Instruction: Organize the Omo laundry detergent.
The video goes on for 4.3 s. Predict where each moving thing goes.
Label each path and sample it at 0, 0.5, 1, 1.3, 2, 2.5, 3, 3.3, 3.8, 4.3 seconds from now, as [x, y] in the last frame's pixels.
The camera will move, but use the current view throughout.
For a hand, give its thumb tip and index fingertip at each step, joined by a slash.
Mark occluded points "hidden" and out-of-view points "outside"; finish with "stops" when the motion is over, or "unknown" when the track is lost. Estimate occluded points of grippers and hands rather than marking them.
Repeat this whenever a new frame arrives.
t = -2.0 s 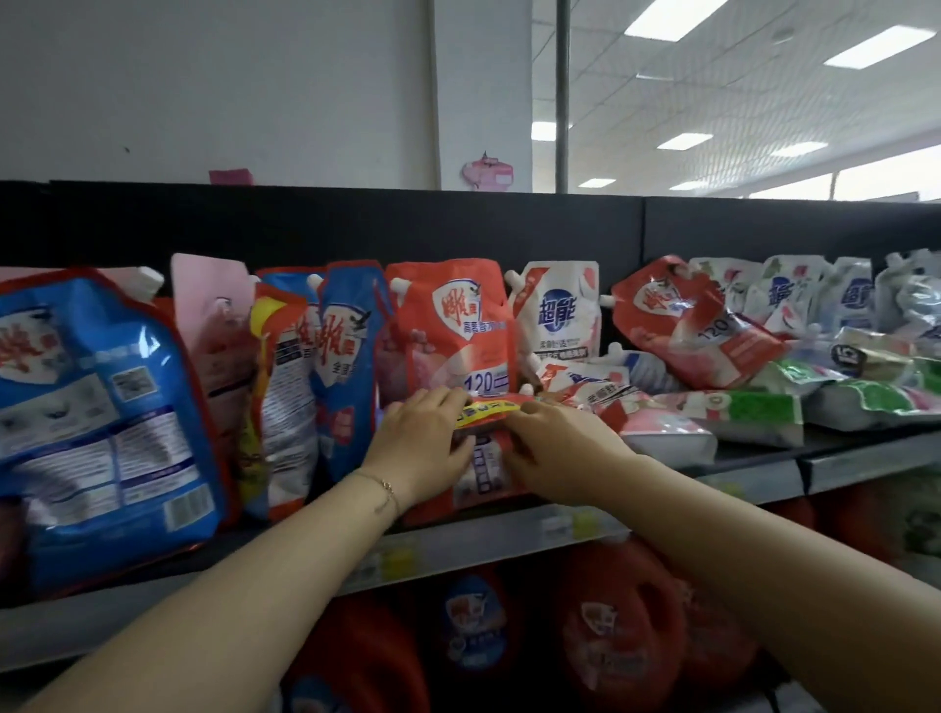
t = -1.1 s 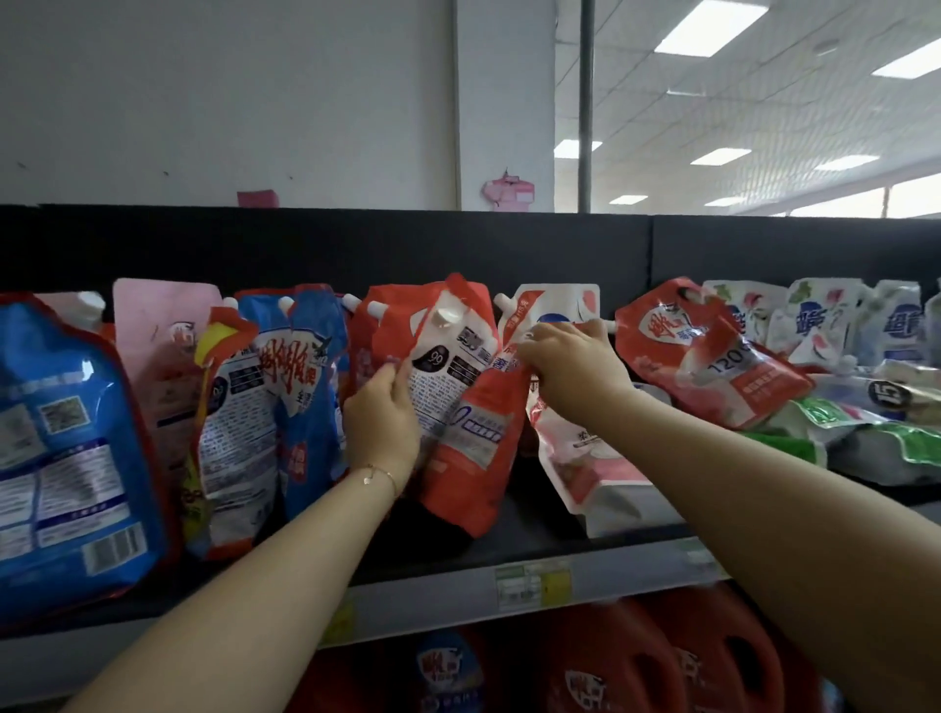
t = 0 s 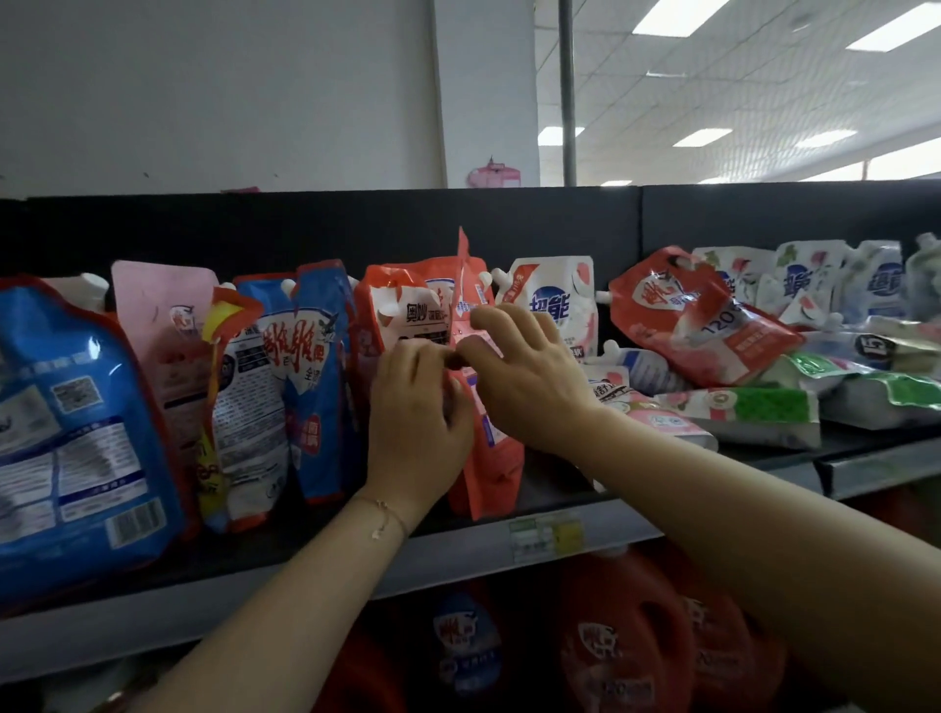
red and white Omo detergent pouch: [412, 353] [413, 372] stops
red Diao detergent pouch: [482, 404] [482, 364] stops
white and peach Chao Neng pouch: [640, 415] [640, 415] [636, 408] [648, 406] [598, 344] [619, 345] [606, 345] stops
white and green rose Chao Neng pouch: [740, 415] [740, 415] [740, 415] [740, 415] [740, 415] [740, 415] [720, 406] [708, 397] [703, 393] [729, 359]
left hand: [454, 380]/[455, 362] [581, 365]/[584, 365] [570, 372]/[529, 375] [550, 379]/[556, 380] [505, 318]/[517, 329] [565, 315]/[566, 308] [651, 400]/[635, 414] [663, 369]/[650, 400] [684, 360]/[604, 377] [711, 292]/[691, 271]
right hand: [483, 363]/[466, 342] [607, 376]/[605, 370] [636, 426]/[642, 397] [641, 442]/[620, 384] [583, 425]/[557, 364] [622, 409]/[591, 373] [711, 418]/[690, 390] [728, 399]/[717, 391] [731, 375]/[742, 377] [754, 351]/[771, 363]

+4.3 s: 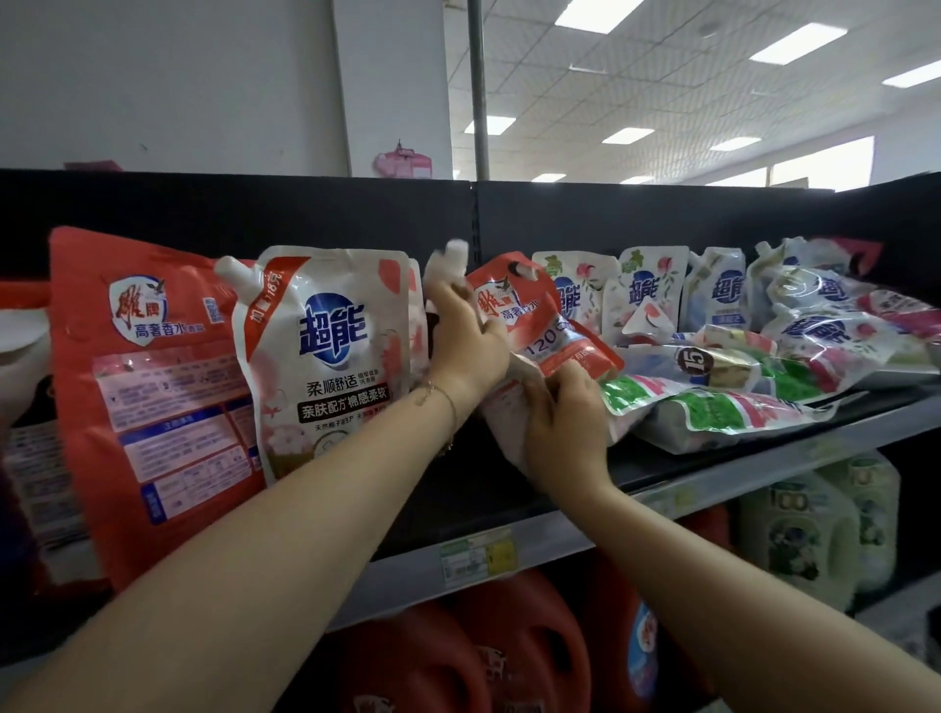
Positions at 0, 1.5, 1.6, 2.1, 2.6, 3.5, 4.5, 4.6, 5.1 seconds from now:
white and green rose Chao Neng pouch: [503, 390] [445, 370] stops
red Diao detergent pouch: [541, 323] [509, 387] [514, 390] [501, 356] [515, 360] [491, 377] [498, 374] [497, 374] [491, 379]
white and blue Chao Neng pouch: hidden hidden hidden hidden hidden [547, 400] [541, 306] [532, 284] [534, 358]
left hand: [485, 311]/[462, 286] [525, 364]/[482, 382] [524, 345]/[473, 374] [519, 354]/[527, 369] [553, 369]/[532, 352] [501, 354]/[496, 388] [504, 361]/[495, 383] [500, 362]/[497, 389] [489, 368]/[501, 408]
right hand: [535, 379]/[546, 393] [555, 385]/[567, 349] [563, 402]/[567, 371] [564, 457]/[554, 418] [466, 464]/[444, 412] [507, 380]/[495, 370] [539, 266]/[545, 289] [541, 259]/[539, 282] [497, 357]/[499, 339]

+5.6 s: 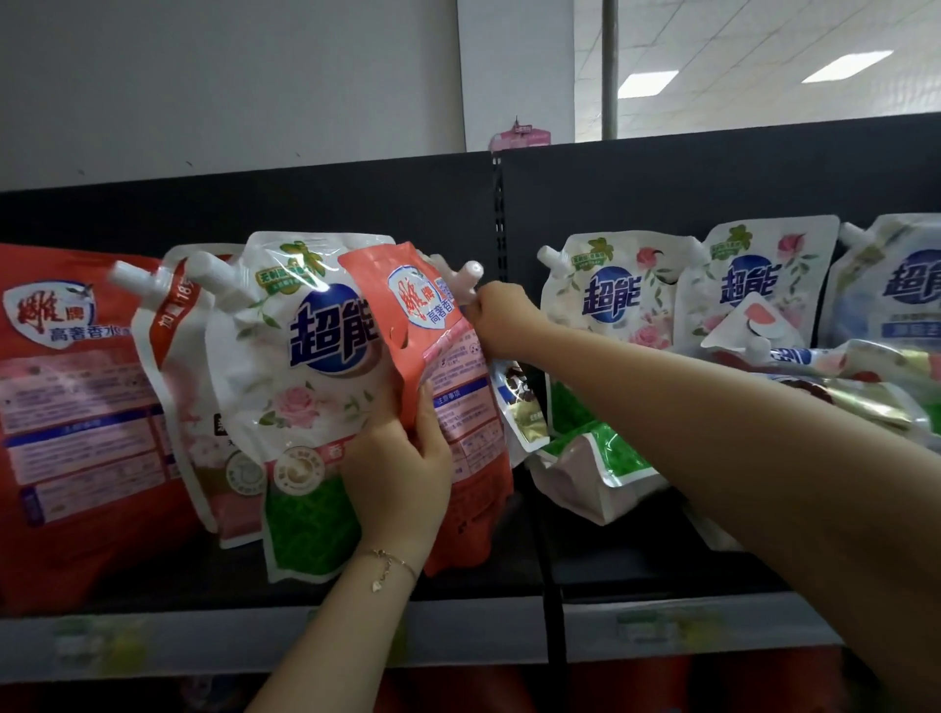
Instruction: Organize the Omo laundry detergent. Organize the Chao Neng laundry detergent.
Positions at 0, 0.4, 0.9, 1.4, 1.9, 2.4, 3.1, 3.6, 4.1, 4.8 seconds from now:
white and blue Chao Neng pouch: [503, 375] [500, 351] [520, 347] stops
white and green rose Chao Neng pouch: [595, 473] [595, 473] [595, 473] [673, 462] [706, 443] [685, 421] [585, 381] [599, 389] [595, 379] [595, 379]
white and green rose Chao Neng pouch: [713, 532] [713, 532] [713, 532] [713, 532] [713, 532] [713, 532] [713, 532] [713, 532] outside [908, 492]
white and blue Chao Neng pouch: hidden hidden hidden hidden [825, 421] [774, 415] [711, 409] [711, 409] [766, 414] [763, 403]
left hand: [428, 387]/[428, 430] [431, 381]/[424, 404] [438, 394]/[404, 394] [632, 477]/[608, 428] [622, 469]/[628, 446] [616, 372]/[614, 377] [546, 397]/[538, 385] [598, 434]/[566, 391] [857, 540]/[828, 484] [906, 545]/[836, 432]
right hand: [470, 309]/[478, 331] [496, 321]/[509, 356] [564, 405]/[598, 409] [615, 385]/[634, 385] [752, 335]/[757, 358] [753, 383]/[753, 396] [566, 271]/[548, 257] [641, 367]/[651, 348] [798, 432]/[809, 436] [804, 429]/[793, 421]

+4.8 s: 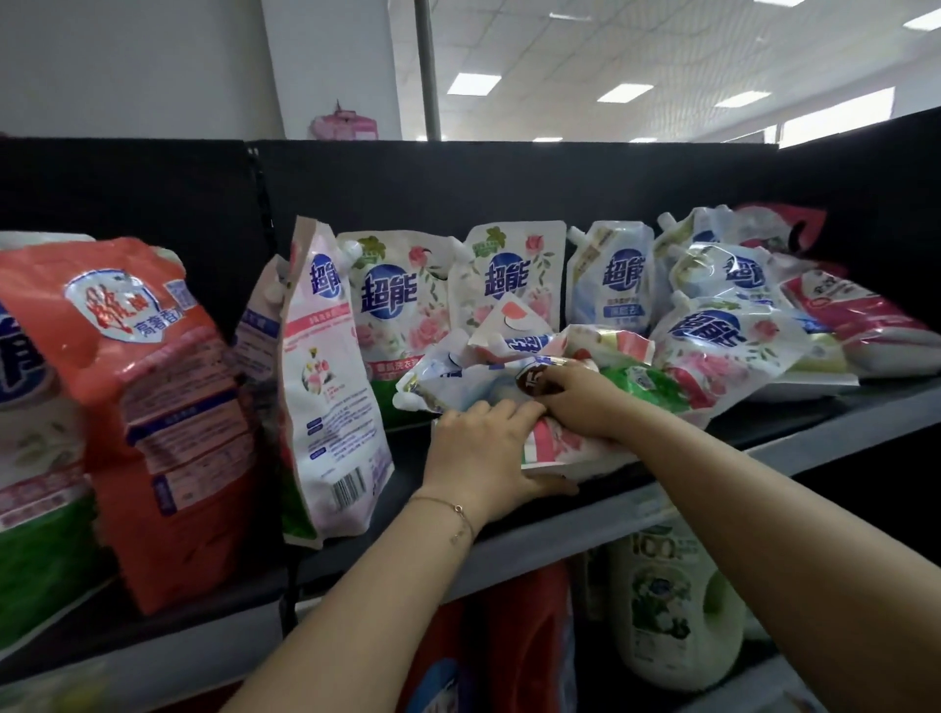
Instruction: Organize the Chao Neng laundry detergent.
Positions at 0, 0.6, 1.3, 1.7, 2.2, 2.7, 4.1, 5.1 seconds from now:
white and green rose Chao Neng pouch: [556, 444] [548, 436] [518, 390] [465, 343] [378, 378] [362, 373] stops
white and blue Chao Neng pouch: [500, 382] [529, 377] [568, 392] [602, 405] [602, 405] [555, 405] [515, 320] [466, 333]
white and peach Chao Neng pouch: [559, 341] [559, 341] [559, 341] [559, 341] [559, 341] [559, 341] [559, 341] [569, 364]
left hand: [578, 481]/[545, 400] [568, 445]/[547, 411] [455, 352]/[454, 364] [435, 346]/[437, 377] [409, 391]/[297, 349] [528, 424]/[530, 398] [552, 305]/[541, 251] [527, 359]/[533, 374]
right hand: [534, 399]/[532, 393] [559, 366]/[556, 385] [592, 410]/[587, 407] [524, 254]/[514, 265] [426, 281]/[432, 237] [522, 444]/[536, 406] [526, 418]/[519, 427] [631, 360]/[620, 348]

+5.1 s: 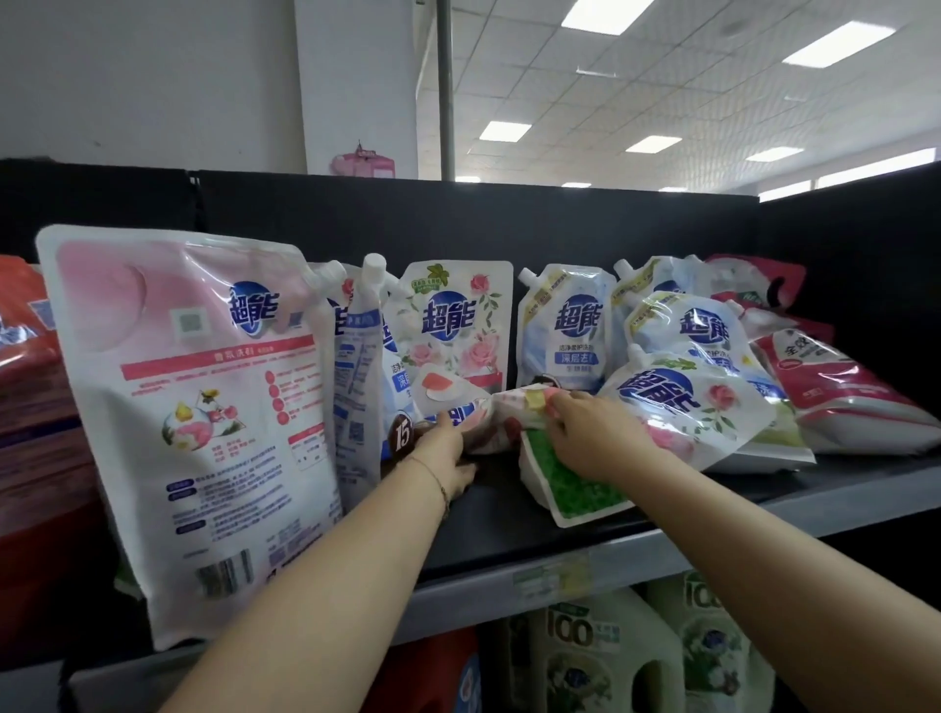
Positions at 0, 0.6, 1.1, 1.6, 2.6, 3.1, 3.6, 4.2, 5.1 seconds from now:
white and peach Chao Neng pouch: [493, 412] [499, 346] [495, 294] [466, 362] [476, 371] stops
white and green rose Chao Neng pouch: [662, 426] [662, 426] [662, 426] [662, 426] [661, 452] [655, 446] [664, 439] [646, 446] [518, 388]
left hand: [455, 403]/[467, 418] [462, 281]/[475, 304] [467, 222]/[486, 254] [455, 319]/[452, 328] [562, 514]/[547, 445] [565, 516]/[545, 448] [576, 515]/[549, 467] [647, 503]/[576, 447] [541, 428]/[459, 403]
right hand: [550, 413]/[547, 398] [523, 415]/[555, 357] [490, 377]/[492, 309] [440, 439]/[439, 404] [561, 457]/[548, 425] [560, 453]/[546, 421] [559, 464]/[544, 444] [669, 467]/[609, 401] [564, 440]/[550, 420]

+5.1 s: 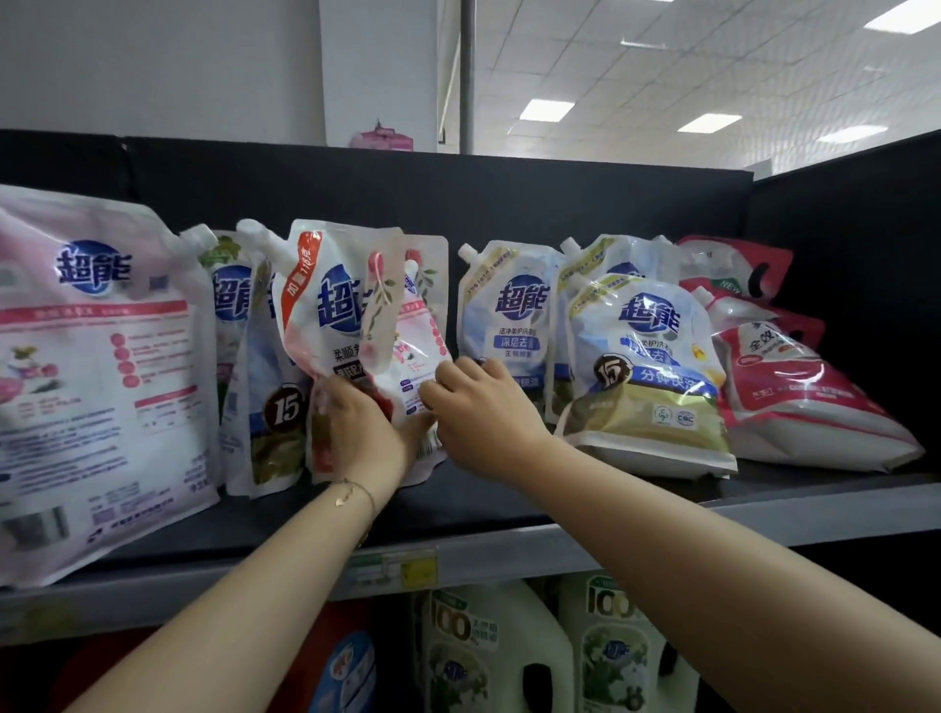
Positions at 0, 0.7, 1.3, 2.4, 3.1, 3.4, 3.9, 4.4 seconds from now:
white and blue Chao Neng pouch: [644, 375] [646, 365] [625, 363] [564, 344] [554, 339] stops
pink and white detergent pouch: [806, 394] [806, 394] [806, 394] [806, 394] [775, 381] [778, 387] [796, 343] [773, 338]
left hand: [433, 411]/[350, 380] [517, 408]/[503, 392] [607, 320]/[565, 348] [615, 367]/[605, 341] [731, 318]/[695, 309] [715, 309]/[690, 307] [710, 234]/[711, 244] [704, 331]/[696, 337]
right hand: [457, 425]/[441, 403] [556, 412]/[554, 373] [625, 438]/[599, 391] [688, 431]/[679, 409] [732, 407]/[757, 412] [737, 415]/[780, 426] [749, 444]/[727, 435] [726, 427]/[717, 423]

